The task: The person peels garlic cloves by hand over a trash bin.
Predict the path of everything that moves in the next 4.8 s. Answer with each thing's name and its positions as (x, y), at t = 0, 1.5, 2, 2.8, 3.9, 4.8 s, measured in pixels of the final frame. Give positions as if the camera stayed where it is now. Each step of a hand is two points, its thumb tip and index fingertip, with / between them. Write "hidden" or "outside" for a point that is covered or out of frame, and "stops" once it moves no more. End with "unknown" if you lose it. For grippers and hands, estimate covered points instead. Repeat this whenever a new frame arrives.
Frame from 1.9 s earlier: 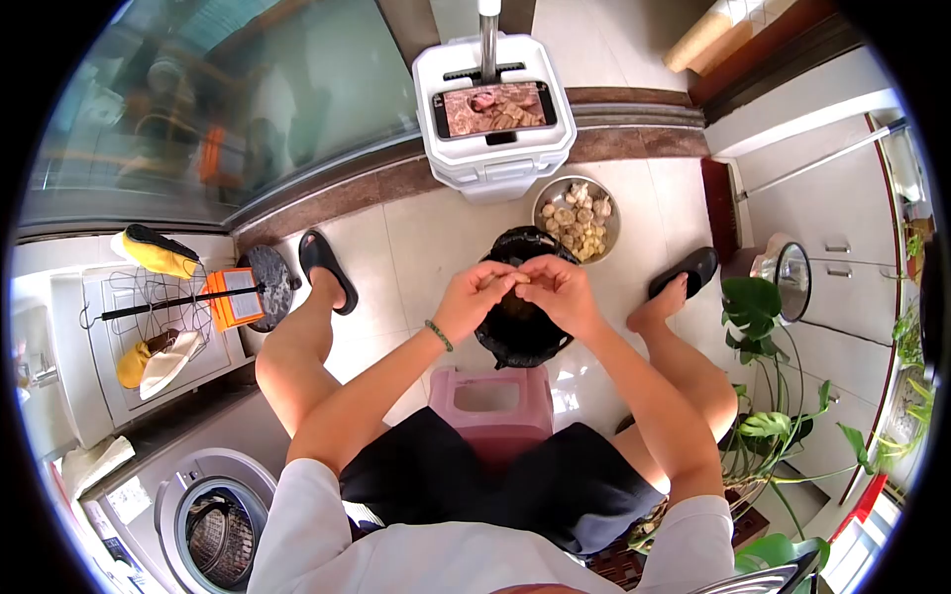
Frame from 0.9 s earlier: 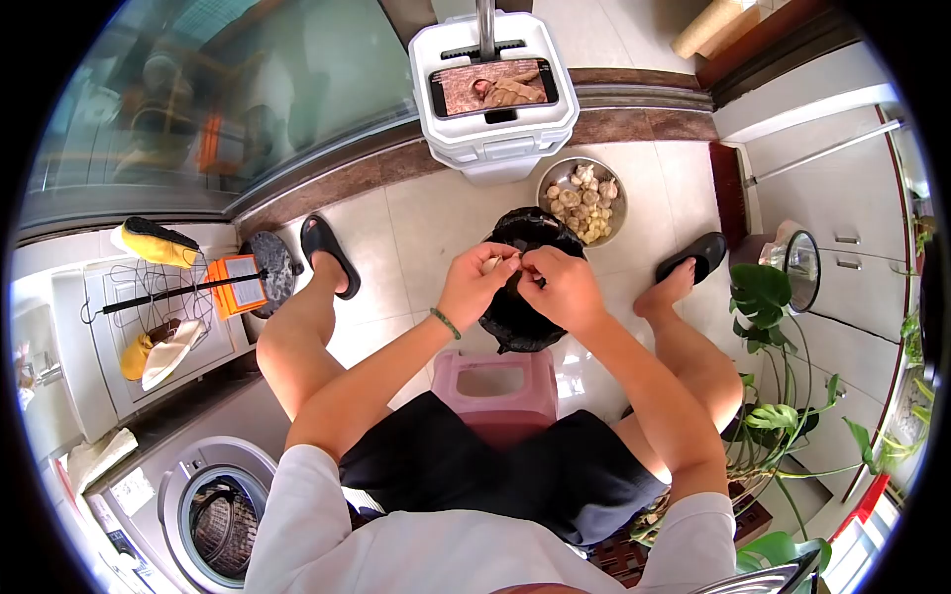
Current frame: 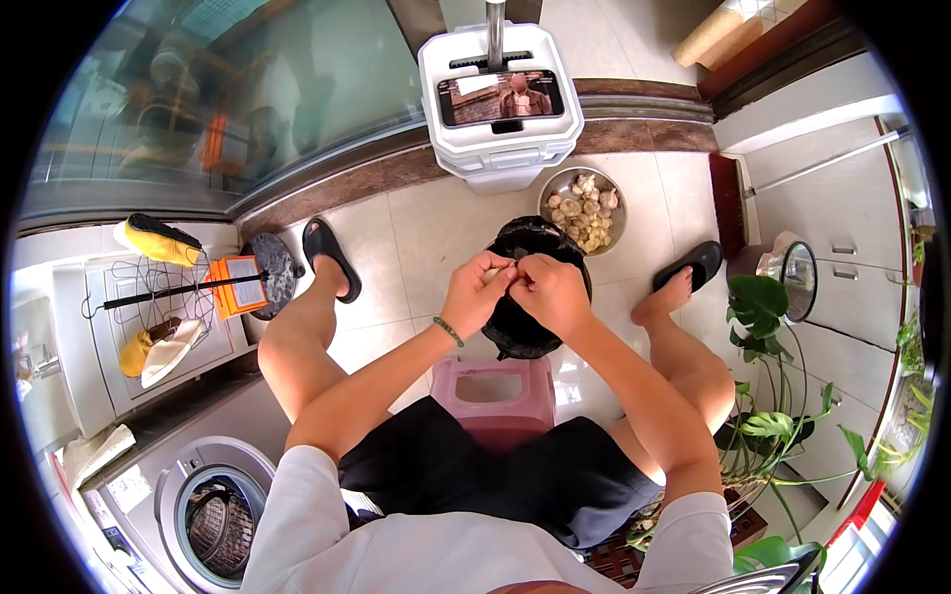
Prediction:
left hand: (512, 271)/(514, 267) (508, 256)/(522, 252) (517, 267)/(523, 262) (517, 266)/(522, 260) (522, 267)/(529, 255) (524, 277)/(532, 266)
right hand: (522, 278)/(529, 279) (544, 280)/(546, 275) (531, 283)/(535, 278) (526, 276)/(531, 276) (535, 272)/(539, 268) (534, 275)/(544, 274)

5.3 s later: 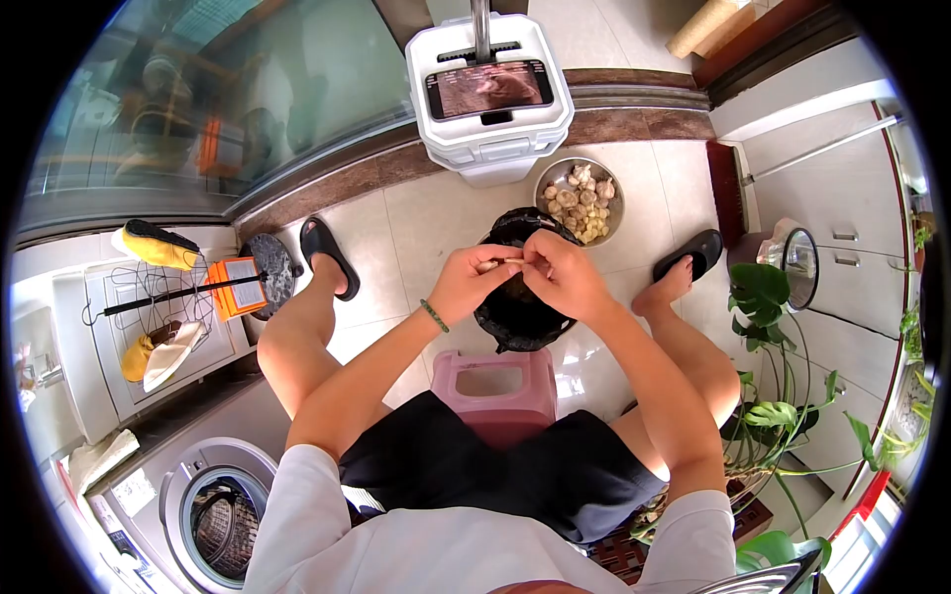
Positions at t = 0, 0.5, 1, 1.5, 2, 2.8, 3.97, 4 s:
pale garlic clove: (516, 261) (515, 257) (512, 246) (507, 240) (499, 239) (517, 256) (506, 244) (505, 243)
left hand: (515, 270)/(523, 256) (510, 253)/(519, 258) (503, 242)/(514, 245) (498, 240)/(509, 240) (492, 236)/(504, 228) (512, 264)/(517, 251) (502, 249)/(511, 232) (499, 247)/(509, 229)
right hand: (529, 268)/(535, 260) (526, 275)/(529, 265) (522, 272)/(526, 262) (512, 289)/(518, 279) (532, 283)/(528, 276) (526, 264)/(530, 256) (534, 257)/(540, 254) (533, 259)/(539, 257)

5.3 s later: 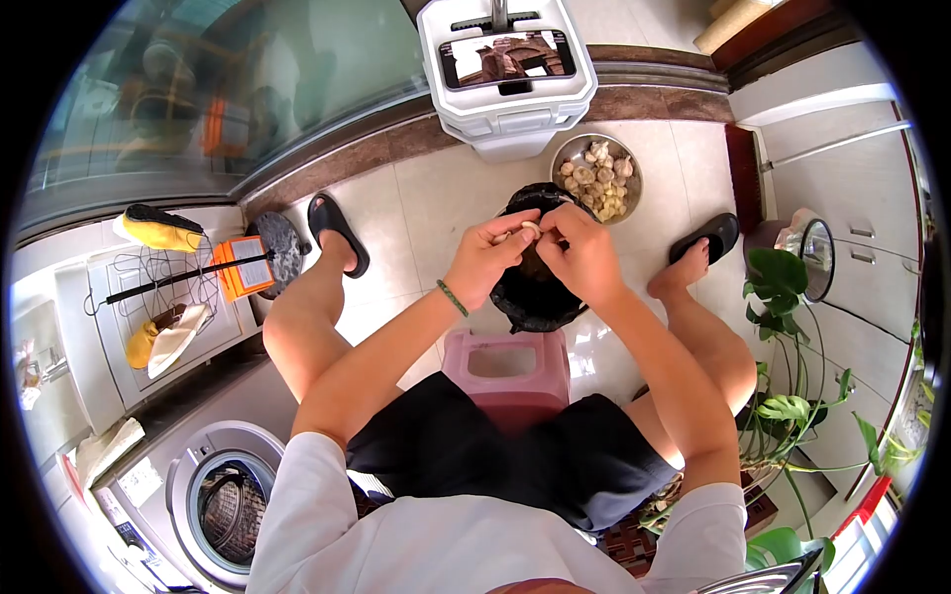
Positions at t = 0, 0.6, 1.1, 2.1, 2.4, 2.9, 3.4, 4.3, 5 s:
left hand: (529, 232)/(537, 217) (529, 236)/(542, 237) (529, 237)/(537, 224) (527, 228)/(534, 212) (532, 233)/(536, 214) (533, 236)/(543, 220) (522, 221)/(529, 204) (530, 236)/(544, 237) (526, 231)/(543, 234)
right hand: (546, 236)/(550, 229) (573, 226)/(574, 226) (557, 235)/(554, 226) (546, 231)/(545, 229) (542, 231)/(543, 230) (553, 223)/(555, 222) (559, 237)/(561, 234) (548, 242)/(545, 226) (549, 234)/(548, 231)

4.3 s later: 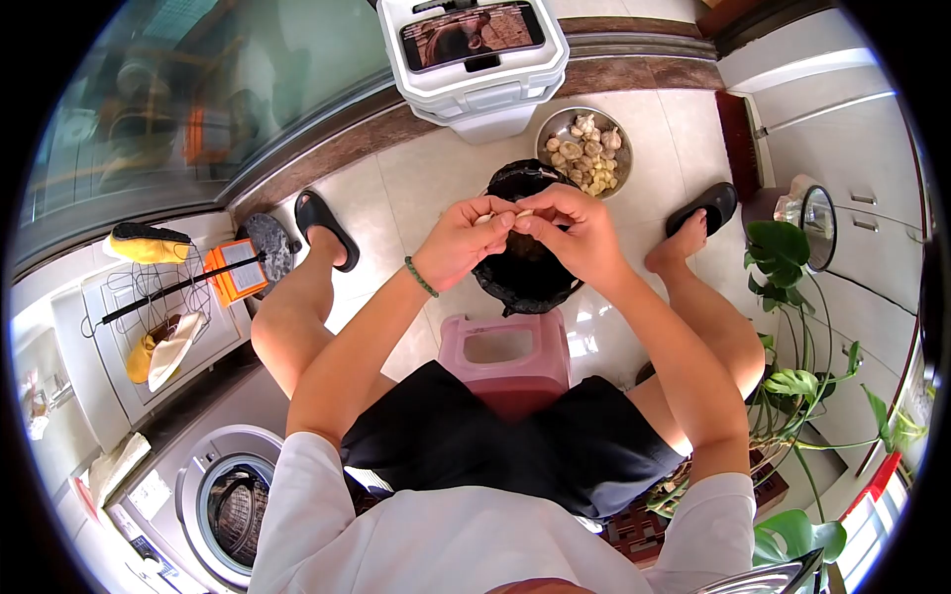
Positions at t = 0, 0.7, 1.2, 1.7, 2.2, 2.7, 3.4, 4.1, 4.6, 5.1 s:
garlic clove with papery skin: (484, 218) (485, 222) (485, 224) (493, 231) (517, 246) (521, 229) (519, 221) (516, 213) (516, 227) (512, 228)
left hand: (507, 215)/(522, 215) (502, 210)/(521, 212) (512, 223)/(519, 224) (482, 194)/(517, 204) (526, 253)/(541, 220) (518, 226)/(531, 220) (505, 223)/(518, 226) (512, 223)/(517, 211) (516, 233)/(516, 232) (498, 198)/(504, 241)
right hand: (526, 220)/(522, 204) (528, 211)/(527, 209) (523, 217)/(524, 218) (632, 185)/(626, 184) (532, 254)/(523, 232) (524, 244)/(527, 237) (537, 220)/(535, 233) (533, 225)/(538, 213) (521, 242)/(524, 222) (512, 236)/(529, 233)

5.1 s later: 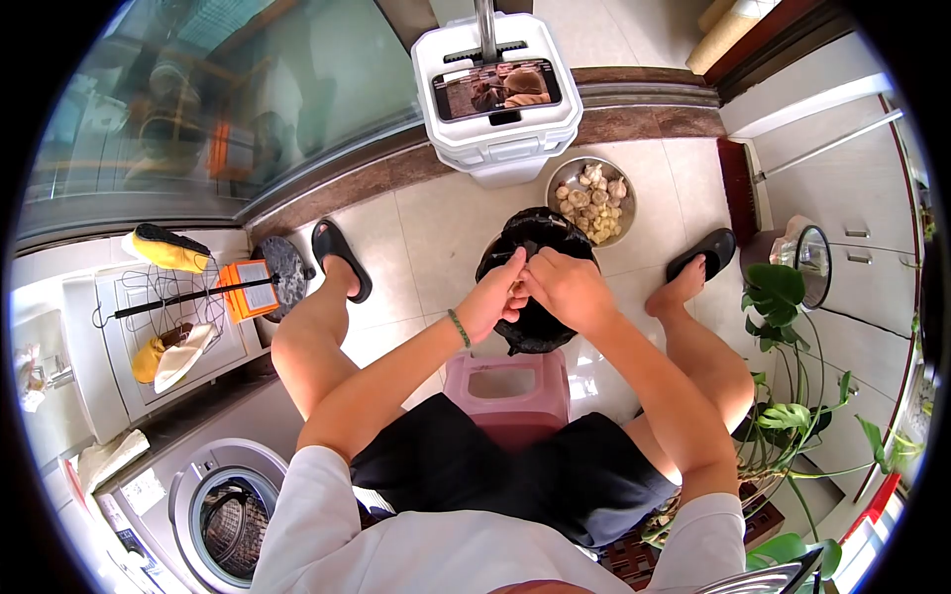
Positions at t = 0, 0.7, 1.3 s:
left hand: (514, 244)/(517, 283) (526, 268)/(509, 297) (508, 242)/(508, 284)

